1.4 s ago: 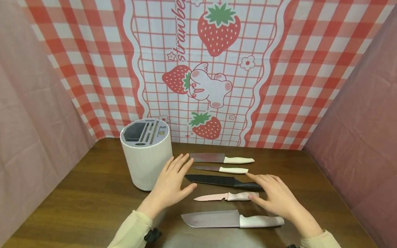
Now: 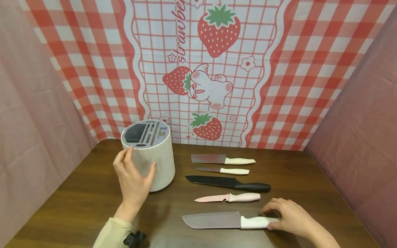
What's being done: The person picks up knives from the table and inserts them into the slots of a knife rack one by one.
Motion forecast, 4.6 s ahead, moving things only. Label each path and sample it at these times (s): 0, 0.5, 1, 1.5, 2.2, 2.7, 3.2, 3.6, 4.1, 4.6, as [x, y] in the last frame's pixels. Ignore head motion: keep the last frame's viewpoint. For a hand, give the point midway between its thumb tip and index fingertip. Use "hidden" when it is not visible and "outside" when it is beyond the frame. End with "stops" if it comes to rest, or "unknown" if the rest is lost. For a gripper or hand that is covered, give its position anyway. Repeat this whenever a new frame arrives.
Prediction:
large white-handled knife: [233, 220] [233, 220] [233, 220] [235, 220] [236, 215] [236, 212] [235, 209] [233, 204] [230, 197] [226, 191]
right hand: [267, 218] [271, 222] [274, 224] [275, 223] [282, 215] [283, 208] [281, 203] [277, 191] [267, 175] [257, 165]

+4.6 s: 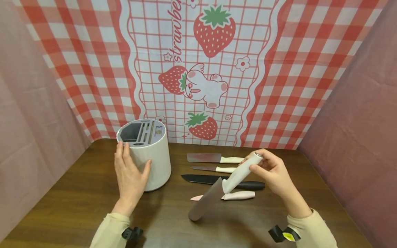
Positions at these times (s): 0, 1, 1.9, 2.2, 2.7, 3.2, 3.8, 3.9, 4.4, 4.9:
large white-handled knife: [221, 188] [215, 182] [215, 182] [215, 183] [214, 184] [213, 184] [212, 184] [212, 184] [208, 184] [203, 181]
left hand: [144, 151] [143, 152] [147, 151] [163, 150] [188, 149] [215, 158] [222, 159] [222, 159] [216, 158] [209, 155]
right hand: [252, 162] [231, 147] [228, 145] [227, 144] [224, 143] [223, 141] [220, 143] [220, 143] [229, 147] [238, 155]

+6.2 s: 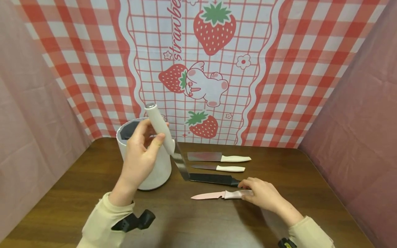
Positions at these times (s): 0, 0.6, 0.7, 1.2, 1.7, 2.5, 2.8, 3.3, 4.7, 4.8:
large white-handled knife: [174, 150] hidden hidden hidden [127, 105] [132, 102] [138, 104] [136, 108] [143, 121] [145, 122]
left hand: [168, 127] [154, 110] [149, 105] [126, 91] [104, 80] [109, 81] [117, 84] [123, 91] [138, 106] [139, 107]
right hand: [243, 191] [246, 193] [246, 193] [248, 191] [250, 192] [251, 192] stops

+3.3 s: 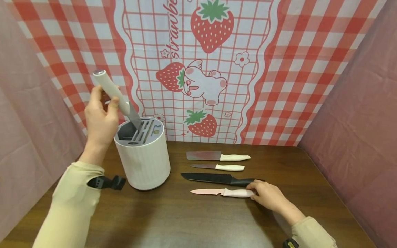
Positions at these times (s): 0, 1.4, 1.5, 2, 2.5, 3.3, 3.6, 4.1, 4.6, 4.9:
large white-handled knife: [127, 109] [138, 121] [140, 123] stops
small pink knife: [223, 192] [225, 192] [225, 192] [226, 191] [226, 190] [226, 187] [226, 184] [226, 180] [223, 177] [220, 174]
left hand: [120, 91] [135, 106] [137, 106] [139, 107] [142, 103] [141, 106] [140, 107] [137, 107] [134, 107] [139, 111]
right hand: [252, 192] [253, 191] [254, 191] [254, 191] [255, 189] [255, 184] [254, 179] [251, 169] [245, 163] [239, 158]

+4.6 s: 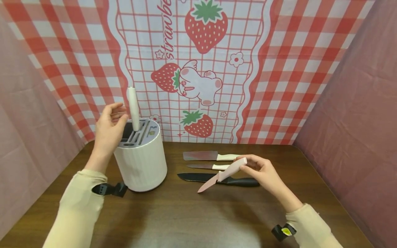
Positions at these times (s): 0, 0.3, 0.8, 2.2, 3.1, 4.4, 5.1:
small pink knife: [220, 176] [217, 174] [214, 171] [204, 160] [198, 162] [192, 158] [185, 152]
left hand: [129, 108] [134, 113] [150, 124] [199, 148] [205, 152] [198, 147] [190, 141]
right hand: [241, 163] [235, 158] [228, 151] [209, 143] [204, 143] [220, 149] [229, 157]

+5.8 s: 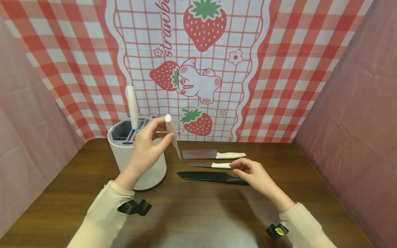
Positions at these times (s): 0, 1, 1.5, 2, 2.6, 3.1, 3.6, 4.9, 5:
small pink knife: [174, 139] [150, 119] [139, 113] [126, 108] [118, 107] [120, 110] [127, 114] [135, 120] [135, 120]
left hand: [177, 128] [146, 110] [131, 104] [117, 99] [111, 98] [114, 100] [121, 103] [134, 112] [135, 112]
right hand: [234, 168] [242, 176] [246, 177] [248, 176] [249, 177] [251, 177] stops

